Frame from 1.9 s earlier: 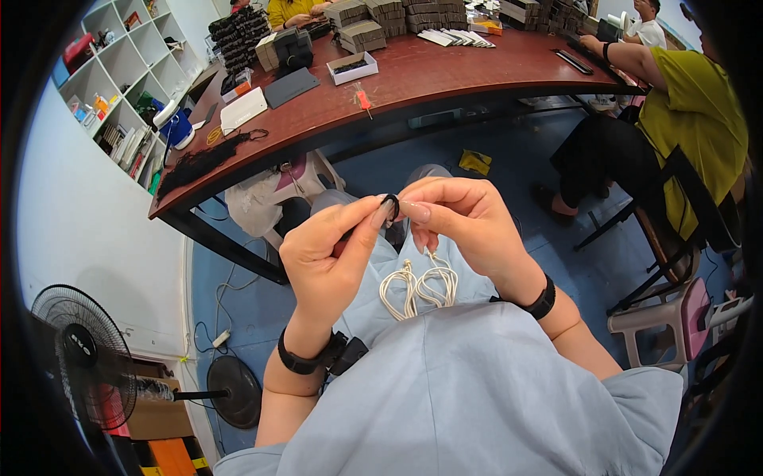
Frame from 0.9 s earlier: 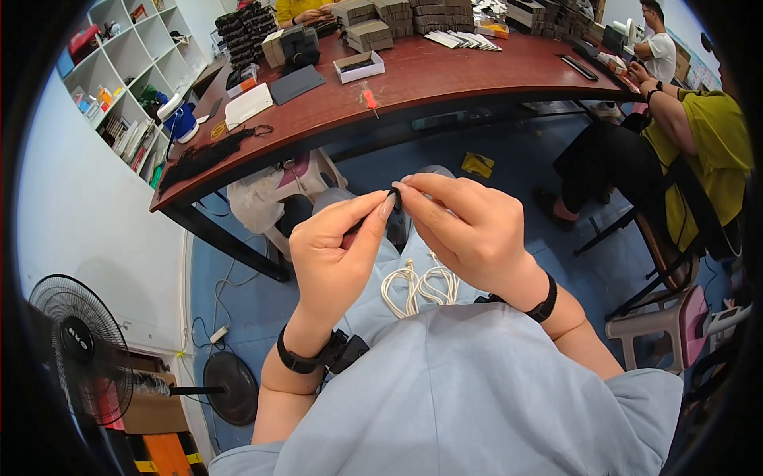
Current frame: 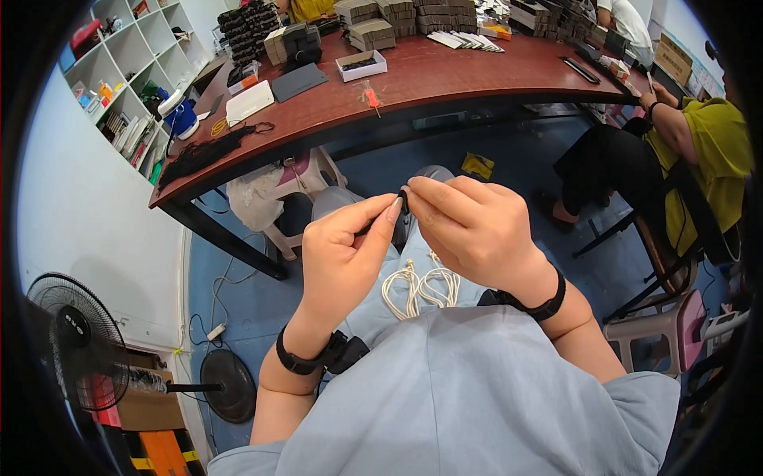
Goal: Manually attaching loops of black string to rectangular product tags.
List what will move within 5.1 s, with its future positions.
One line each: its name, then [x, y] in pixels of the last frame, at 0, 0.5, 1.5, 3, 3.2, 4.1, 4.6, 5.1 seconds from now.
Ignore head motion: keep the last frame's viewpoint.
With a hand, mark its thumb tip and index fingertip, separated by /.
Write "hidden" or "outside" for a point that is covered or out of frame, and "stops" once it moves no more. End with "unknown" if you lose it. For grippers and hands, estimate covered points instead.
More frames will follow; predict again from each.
black string loop: [403, 199] [406, 199] [405, 191] [408, 193] [407, 196] [405, 208] [407, 217] [404, 215]
right hand: [434, 214]/[425, 198] [432, 210]/[424, 197] [429, 204]/[423, 184] [425, 202]/[423, 190] [425, 209]/[426, 194] [418, 191]/[403, 206] [411, 195]/[403, 203] [408, 200]/[401, 180]

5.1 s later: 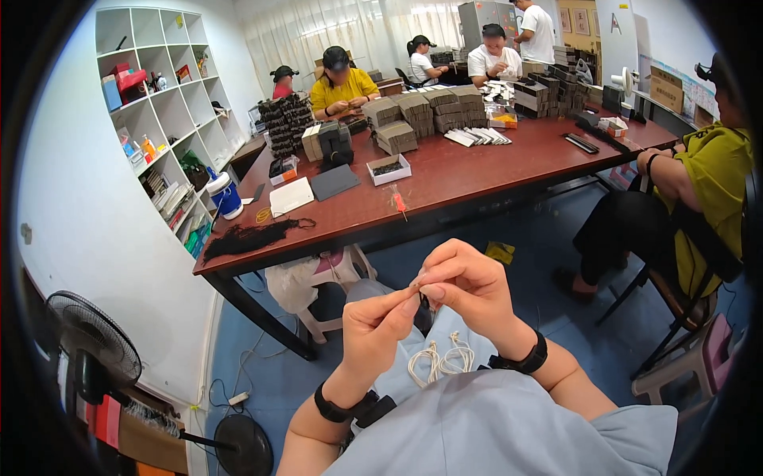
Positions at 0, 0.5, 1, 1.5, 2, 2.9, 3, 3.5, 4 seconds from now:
black string loop: [423, 301] [422, 282] [421, 282] [416, 291] [415, 301] [404, 301] [403, 301] [398, 301] [412, 303]
left hand: [409, 303]/[418, 284] [399, 296]/[417, 274] [394, 305]/[415, 272] [391, 322]/[414, 273] [395, 337]/[418, 279] [380, 309]/[413, 272] [381, 306]/[415, 271] [379, 286]/[407, 252] [389, 291]/[413, 256]
right hand: [426, 291]/[421, 278] [430, 272]/[422, 271] [430, 271]/[426, 276] [432, 271]/[427, 273] [434, 269]/[428, 277] [447, 253]/[419, 249] [451, 248]/[418, 250] [409, 316]/[397, 306] [425, 318]/[428, 316]

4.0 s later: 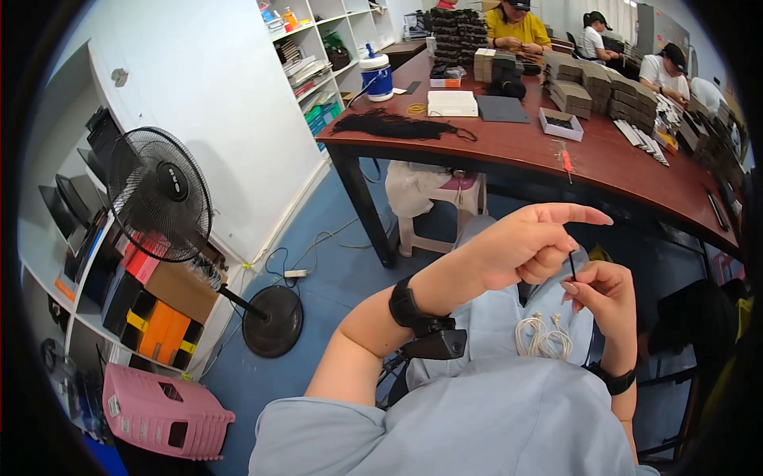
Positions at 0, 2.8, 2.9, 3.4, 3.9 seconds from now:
black string loop: [572, 267] [562, 226] stops
light and dark rectangular tag pair: hidden [508, 122] [509, 122] [509, 135] [522, 142]
left hand: [572, 244]/[599, 222] [500, 129]/[504, 115] [500, 130]/[504, 115] [508, 138]/[509, 129] [529, 158]/[527, 136]
right hand: [568, 288]/[572, 288] [564, 226]/[556, 239] stops

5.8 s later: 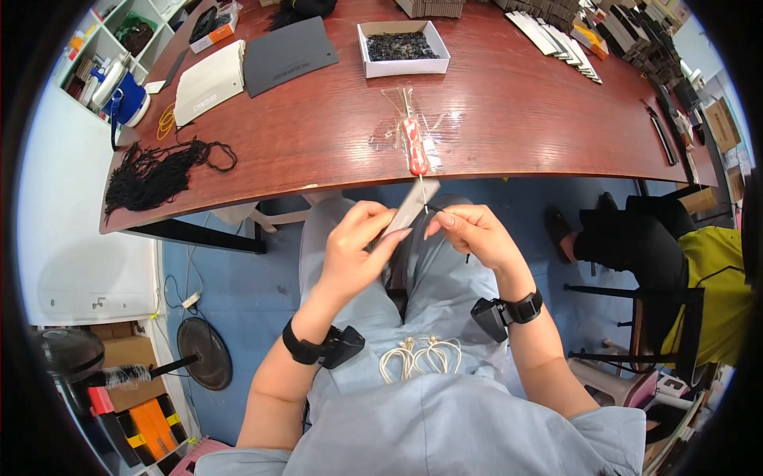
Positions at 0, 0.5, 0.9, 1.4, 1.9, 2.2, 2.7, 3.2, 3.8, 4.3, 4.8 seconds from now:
black string loop: [439, 213] [430, 235] [431, 237] [449, 230] [433, 231] [447, 219] [448, 225] [396, 175] [350, 133] outside hidden
light and dark rectangular tag pair: [407, 212] [415, 251] [415, 255] [393, 257] [391, 272] [385, 279] [388, 284] [378, 233] [357, 197] outside [527, 30]
left hand: [397, 235]/[399, 216] [390, 259]/[406, 246] [390, 264]/[405, 250] [382, 275]/[390, 258] [387, 277]/[397, 266] [375, 291]/[382, 280] [372, 292]/[382, 279] [373, 249]/[385, 234] [359, 215]/[376, 195] [298, 110]/[283, 80] [312, 115]/[304, 94]
right hand: [442, 221]/[431, 234] [436, 228]/[423, 221] [434, 224]/[422, 226] [508, 198]/[504, 200] [433, 251]/[418, 207] [505, 180]/[504, 177] [533, 146]/[536, 152] [449, 217]/[439, 203] [391, 267]/[400, 232] outside/[542, 2] [532, 49]/[533, 42]

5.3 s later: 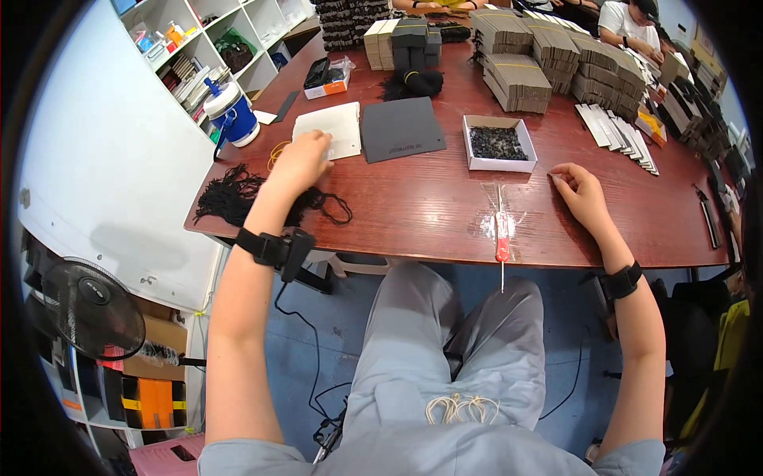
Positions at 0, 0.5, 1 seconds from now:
left hand: [325, 158]/[327, 136] [305, 172]/[297, 164] [484, 202]/[481, 207]

